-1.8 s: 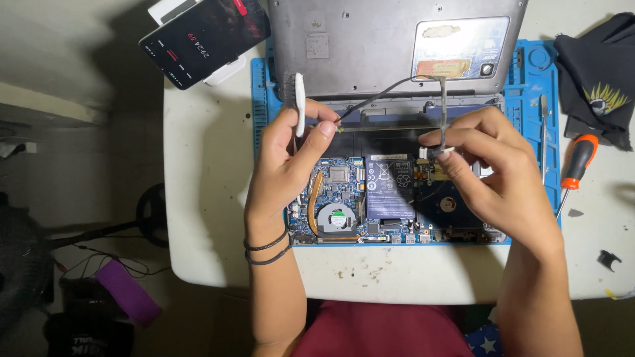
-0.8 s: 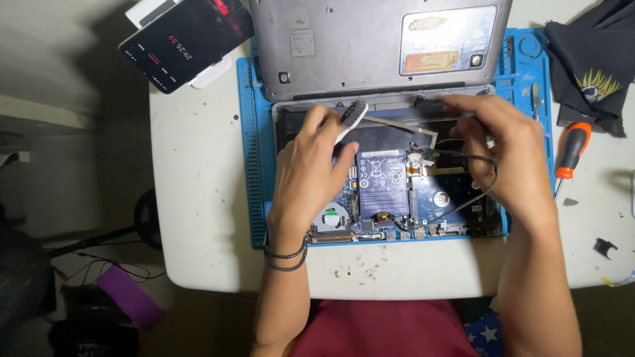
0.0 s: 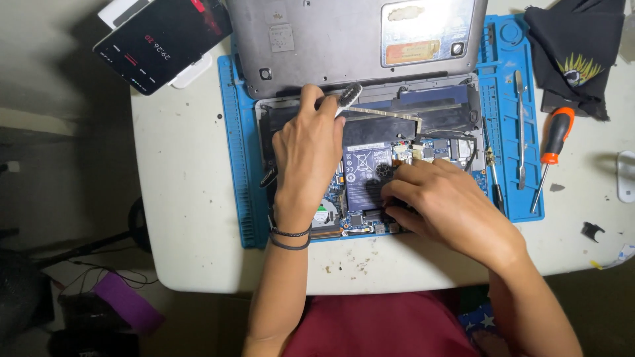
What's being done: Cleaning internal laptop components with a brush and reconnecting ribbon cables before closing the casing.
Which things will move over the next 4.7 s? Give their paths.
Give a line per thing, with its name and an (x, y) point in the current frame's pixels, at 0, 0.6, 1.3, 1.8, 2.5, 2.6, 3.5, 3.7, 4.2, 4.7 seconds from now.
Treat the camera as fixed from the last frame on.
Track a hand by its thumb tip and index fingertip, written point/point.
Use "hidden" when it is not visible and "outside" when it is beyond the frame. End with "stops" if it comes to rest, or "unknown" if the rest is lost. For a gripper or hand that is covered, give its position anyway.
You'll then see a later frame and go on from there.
black and white toothbrush: (332, 115) (333, 121) (331, 128) (333, 131) (331, 134) (335, 133) (329, 135) (328, 133) stops
left hand: (342, 118)/(331, 114) (341, 119)/(330, 120) (338, 121)/(335, 118) (342, 123)/(338, 122) (340, 126)/(337, 125) (344, 127)/(340, 127) (343, 127)/(335, 124) (341, 126)/(333, 123) (337, 126)/(340, 116) (337, 120)/(336, 114)
right hand: (387, 209)/(389, 200) (434, 233)/(423, 217) (427, 229)/(422, 218) (427, 219)/(430, 225) (479, 215)/(479, 217) (484, 211)/(487, 214) (484, 188)/(486, 168) (494, 156)/(489, 135) (486, 139)/(483, 139) (485, 137)/(484, 138)

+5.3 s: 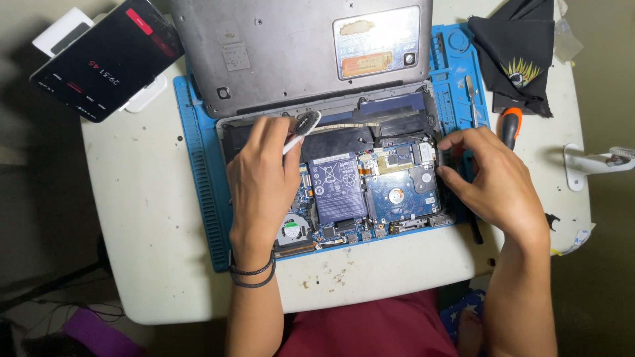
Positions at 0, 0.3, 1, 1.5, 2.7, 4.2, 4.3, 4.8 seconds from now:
black and white toothbrush: (286, 148) (287, 147) (282, 138) (273, 148) (273, 150) (280, 158) stops
left hand: (297, 137)/(291, 135) (299, 138)/(291, 136) (293, 137)/(283, 141) (288, 145)/(291, 142) (286, 151)/(290, 149) (289, 157)/(290, 157) (288, 157)/(292, 153) (284, 159)/(292, 154)
right hand: (445, 172)/(443, 148) (443, 162)/(441, 152) (384, 148)/(385, 132) (386, 148)/(386, 131) (313, 165)/(307, 164) (316, 171)/(303, 170) stops

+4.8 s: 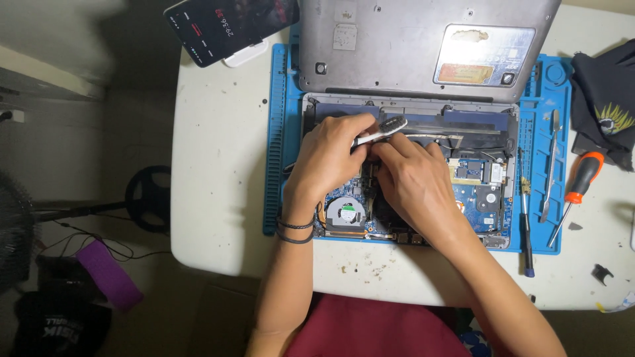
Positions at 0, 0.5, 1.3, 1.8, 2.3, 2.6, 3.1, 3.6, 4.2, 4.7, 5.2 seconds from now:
black and white toothbrush: (359, 142) (382, 133) (457, 153) (453, 153) (452, 149) (451, 145) (456, 141) (447, 140) (454, 139) (451, 143) (449, 143)
left hand: (363, 143)/(373, 140) (393, 136)/(389, 125) (444, 156)/(457, 155) (441, 158)/(456, 143) (449, 151)/(462, 134) (451, 148)/(457, 138) (454, 147)/(459, 145) (454, 143)/(455, 139) (456, 148)/(460, 142) (453, 145)/(455, 145) (452, 146)/(455, 144)
right hand: (387, 164)/(376, 158) (474, 163)/(474, 154) (464, 161)/(465, 159) (472, 167)/(467, 173) (468, 175)/(459, 174) (471, 180)/(457, 172) (473, 165)/(466, 161) (471, 173)/(459, 166) (473, 166)/(465, 165) (474, 164)/(467, 166) (463, 167)/(467, 163)

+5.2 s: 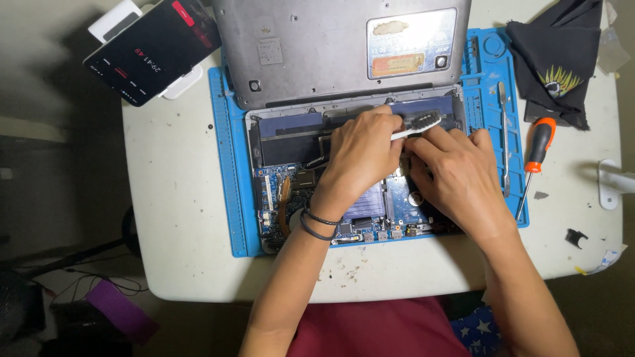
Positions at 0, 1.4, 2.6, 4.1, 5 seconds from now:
black and white toothbrush: (393, 137) (346, 136) (389, 167) (395, 178) (400, 186)
black and silver ribbon cable: (409, 139) (438, 110) (419, 139) (413, 144) (411, 144)
left hand: (395, 140)/(400, 136) (368, 127)/(363, 117) (414, 171)/(397, 167) (414, 187)/(415, 165) (414, 196)/(414, 178)
right hand: (411, 158)/(413, 154) (449, 116)/(451, 118) (418, 234)/(437, 210) (438, 186)/(431, 184) (437, 202)/(435, 193)

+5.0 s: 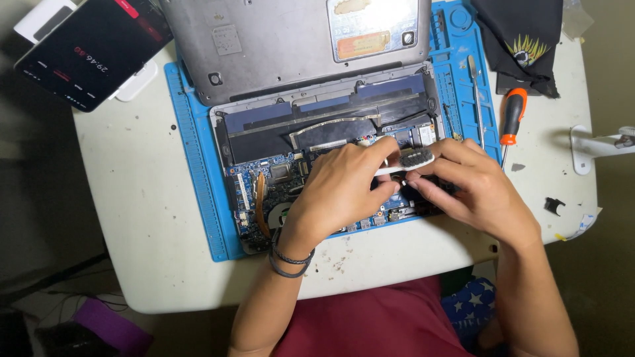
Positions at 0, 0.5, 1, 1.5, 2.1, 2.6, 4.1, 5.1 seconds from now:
black and white toothbrush: (377, 172) (372, 183) (373, 188) (370, 192) (374, 194) (375, 192) (400, 194) (415, 189)
left hand: (392, 181)/(391, 162) (362, 192)/(366, 185) (363, 197)/(365, 188) (366, 208)/(363, 188) (364, 208)/(362, 191) (361, 207)/(364, 193) (401, 216)/(394, 191) (419, 192)/(405, 200)
right hand: (415, 184)/(413, 176) (403, 208)/(408, 205) (393, 213)/(401, 211) (397, 209)/(404, 219) (396, 207)/(407, 225) (396, 214)/(391, 215) (436, 212)/(452, 210) (441, 203)/(443, 200)

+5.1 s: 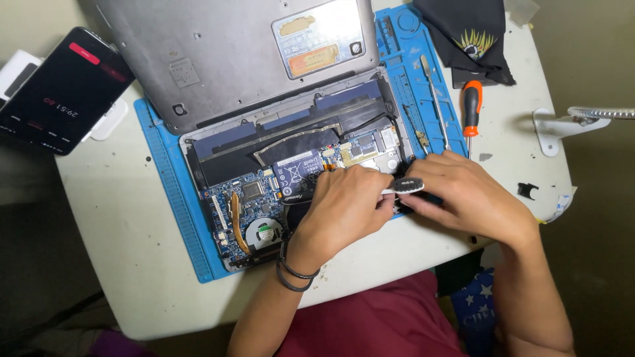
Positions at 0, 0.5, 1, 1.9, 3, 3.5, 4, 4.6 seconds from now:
black and white toothbrush: (381, 191) (388, 192) (393, 193) (394, 193) (398, 194) (400, 194) (398, 195) (196, 167)
left hand: (385, 194)/(372, 203) (391, 195)/(384, 194) (395, 195)/(387, 197) (396, 196)/(390, 196) (398, 197)/(393, 200) (401, 197)/(396, 198) (402, 197)/(394, 196) (206, 146)/(199, 163)
right hand: (404, 202)/(407, 199) (423, 189)/(414, 185) (431, 191)/(424, 189) (430, 192)/(432, 186) (440, 188)/(425, 182) (438, 192)/(425, 181) (432, 193)/(426, 184) (385, 76)/(386, 59)

